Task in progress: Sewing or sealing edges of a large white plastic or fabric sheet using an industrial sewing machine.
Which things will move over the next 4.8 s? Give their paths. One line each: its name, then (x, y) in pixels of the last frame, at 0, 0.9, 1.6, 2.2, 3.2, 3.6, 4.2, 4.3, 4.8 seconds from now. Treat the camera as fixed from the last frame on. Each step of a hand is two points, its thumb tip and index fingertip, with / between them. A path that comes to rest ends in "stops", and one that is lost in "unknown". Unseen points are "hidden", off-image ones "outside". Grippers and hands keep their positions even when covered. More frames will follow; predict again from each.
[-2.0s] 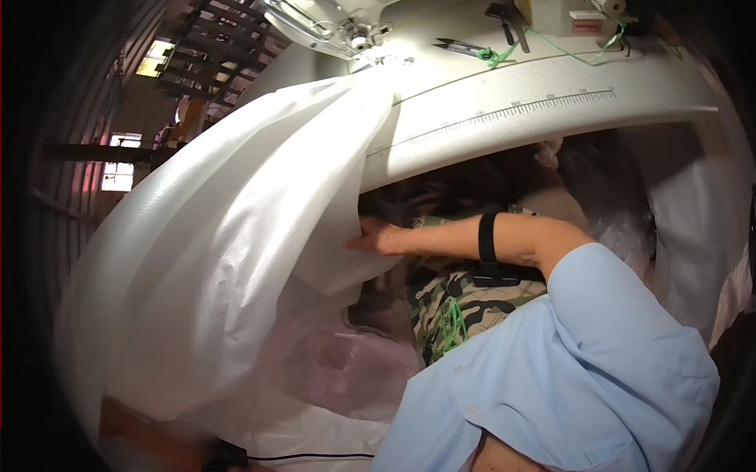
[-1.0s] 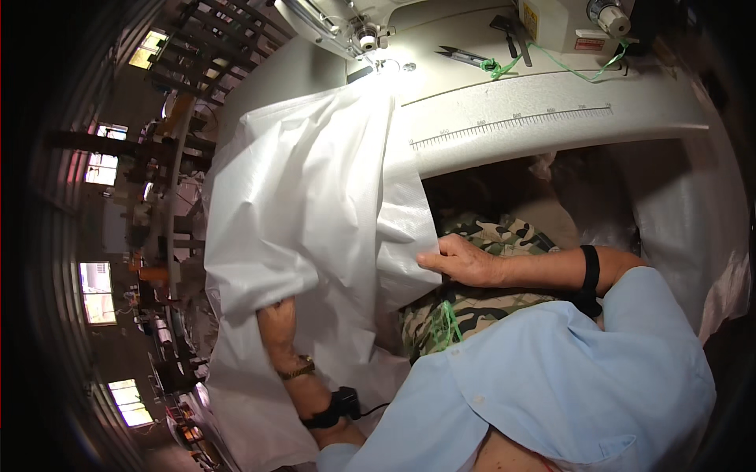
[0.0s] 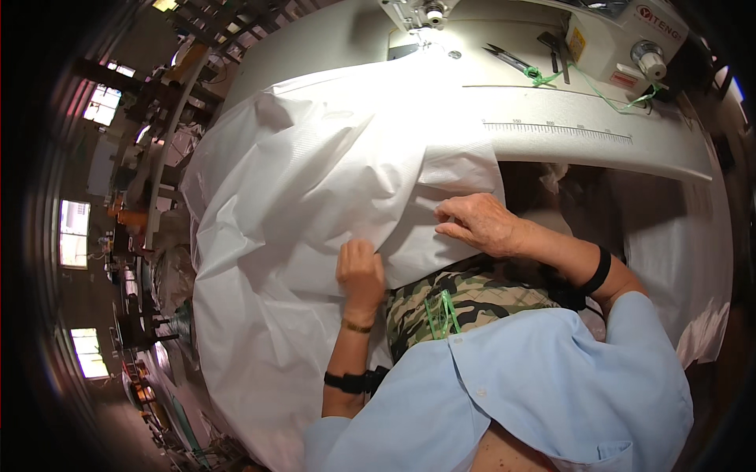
large white woven plastic sheet: (319, 218) (341, 183) (347, 194) (350, 185) (355, 174) (349, 171) (339, 200) (337, 205) (323, 198)
left hand: (379, 251)/(371, 249) (263, 259)/(266, 239) (366, 239)/(369, 234) (354, 206)/(353, 207) (395, 217)/(397, 223) (389, 210)/(393, 205) (445, 224)/(444, 228) (448, 223)/(446, 229) (426, 225)/(418, 231)
right hand: (439, 227)/(444, 217) (380, 189)/(365, 194) (404, 266)/(415, 274) (433, 227)/(430, 231) (414, 265)/(422, 253) (393, 249)/(385, 231) (463, 235)/(471, 238) (456, 250)/(466, 252) (437, 267)/(445, 260)

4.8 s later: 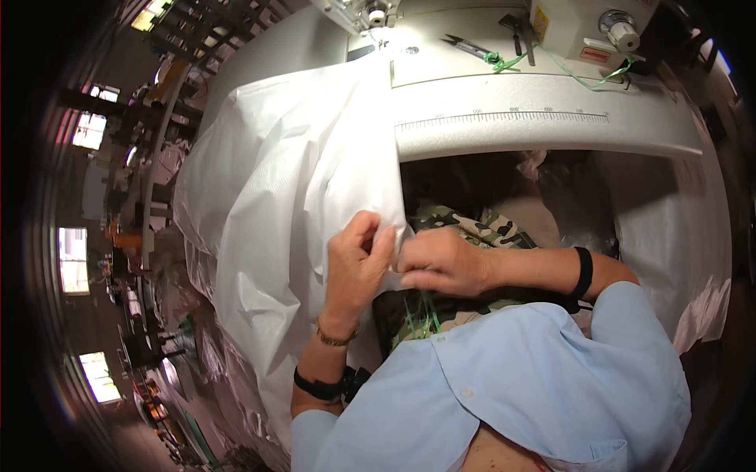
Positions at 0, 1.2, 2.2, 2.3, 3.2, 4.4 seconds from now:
large white woven plastic sheet: (289, 212) (272, 190) (270, 182) (265, 182) (273, 182) (272, 181)
left hand: (391, 229)/(384, 234) (344, 107)/(345, 91) (394, 90)/(384, 92) (387, 89)/(390, 86) (388, 92)/(392, 81) (380, 87)/(381, 76)
right hand: (406, 269)/(415, 262) (399, 159)/(396, 147) (392, 168)/(388, 158) (389, 156)/(383, 141) (391, 65)/(394, 66) (395, 71)/(393, 68)

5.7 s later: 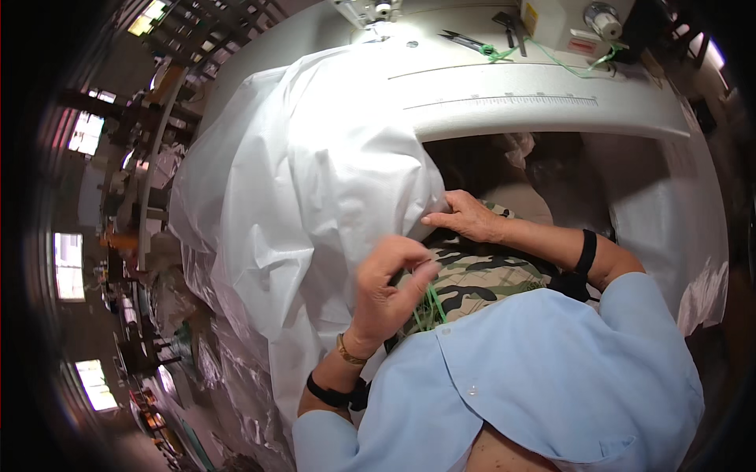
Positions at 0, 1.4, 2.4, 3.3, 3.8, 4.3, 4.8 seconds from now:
large white woven plastic sheet: (301, 201) (316, 212) (316, 212) (316, 212) (317, 208) (312, 231) (308, 227)
left hand: (434, 268)/(422, 260) (671, 345)/(690, 316) (682, 308)/(706, 277) (388, 292)/(398, 276) (373, 293)/(359, 288) (285, 342)/(294, 325) (298, 321)/(303, 319)
right hand: (424, 220)/(425, 218) (502, 231)/(500, 237) (523, 255)/(517, 254) (477, 228)/(474, 232) (441, 230)/(439, 220) (424, 239)/(417, 229) (404, 371)/(402, 367)

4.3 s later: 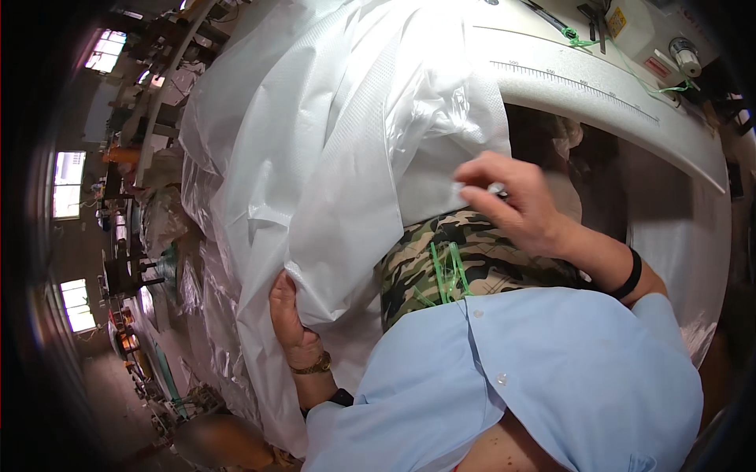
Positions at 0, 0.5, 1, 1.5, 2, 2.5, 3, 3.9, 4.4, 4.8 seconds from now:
large white woven plastic sheet: (325, 165) (322, 160) (323, 151) (320, 138) (322, 145) (328, 146) (337, 163) (314, 148) (308, 139) (316, 139)
left hand: (279, 276)/(293, 259) (296, 255)/(301, 255) (384, 224)/(384, 212) (355, 200)/(354, 194) (362, 207)/(357, 208) (378, 210)/(379, 216) (430, 233)/(434, 231) (384, 205)/(384, 205) (388, 212)/(379, 216) (393, 217)/(387, 221)
right hand: (469, 193)/(461, 180) (406, 332)/(403, 327) (440, 285)/(444, 278) (503, 127)/(495, 130) (467, 176)/(452, 159) (447, 251)/(465, 244) (426, 281)/(441, 265) (437, 161)/(437, 159) (357, 193)/(354, 180) (393, 190)/(393, 185)

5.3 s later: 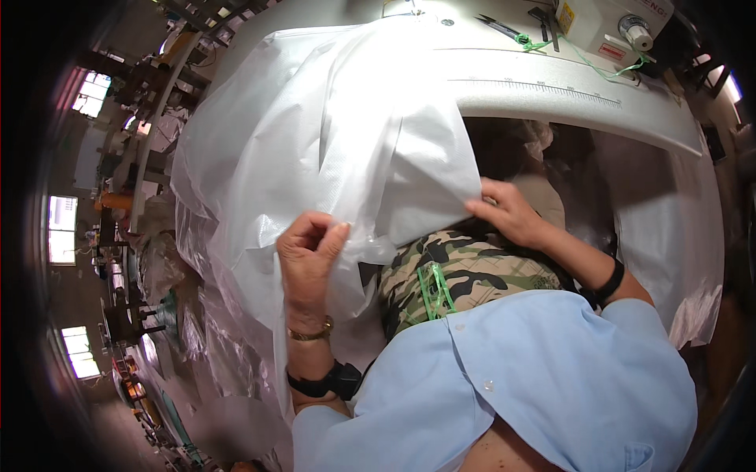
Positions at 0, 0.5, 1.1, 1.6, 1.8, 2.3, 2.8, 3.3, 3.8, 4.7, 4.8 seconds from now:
large white woven plastic sheet: (307, 171) (302, 194) (307, 185) (278, 156) (287, 163) (291, 190) (287, 205) (287, 197) (278, 158) (263, 165) (267, 165)
left hand: (345, 224)/(339, 229) (422, 241)/(422, 239) (408, 238)/(413, 240) (354, 241)/(356, 239) (382, 253)/(385, 249) (385, 247)/(385, 243) (392, 240)/(378, 212) (371, 231)/(371, 213) (382, 225)/(374, 204) (378, 215)/(378, 193) (373, 213)/(376, 195)
right hand: (469, 204)/(463, 198) (448, 262)/(460, 256) (417, 297)/(429, 287) (288, 259)/(274, 254) (339, 246)/(330, 238) (402, 155)/(401, 146) (401, 210)/(386, 194) (394, 190)/(395, 173) (387, 198)/(395, 178) (398, 163)/(406, 131) (401, 146)/(409, 116)

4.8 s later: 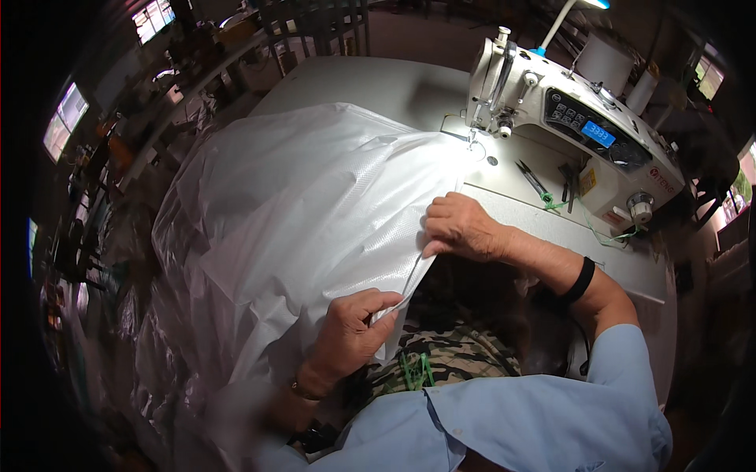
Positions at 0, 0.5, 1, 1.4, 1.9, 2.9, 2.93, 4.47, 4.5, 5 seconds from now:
large white woven plastic sheet: (307, 230) (316, 223) (325, 222) (354, 206) (349, 174) (308, 221) (308, 221) (319, 201) (321, 201) (349, 217)
left hand: (393, 315)/(398, 300) (385, 316)/(393, 298) (422, 336)/(433, 323) (415, 315)/(424, 306) (445, 235)/(440, 236) (337, 343)/(338, 334) (344, 340)/(345, 331) (258, 297)/(261, 288) (252, 295)/(257, 285) (275, 290)/(271, 254)
right hand: (426, 262)/(441, 237) (448, 204)/(464, 182) (454, 185)/(470, 173) (449, 196)/(462, 173) (452, 191)/(460, 174) (484, 202)/(483, 186) (482, 217)/(482, 203) (408, 274)/(386, 267) (410, 274)/(386, 268) (428, 287)/(401, 279)

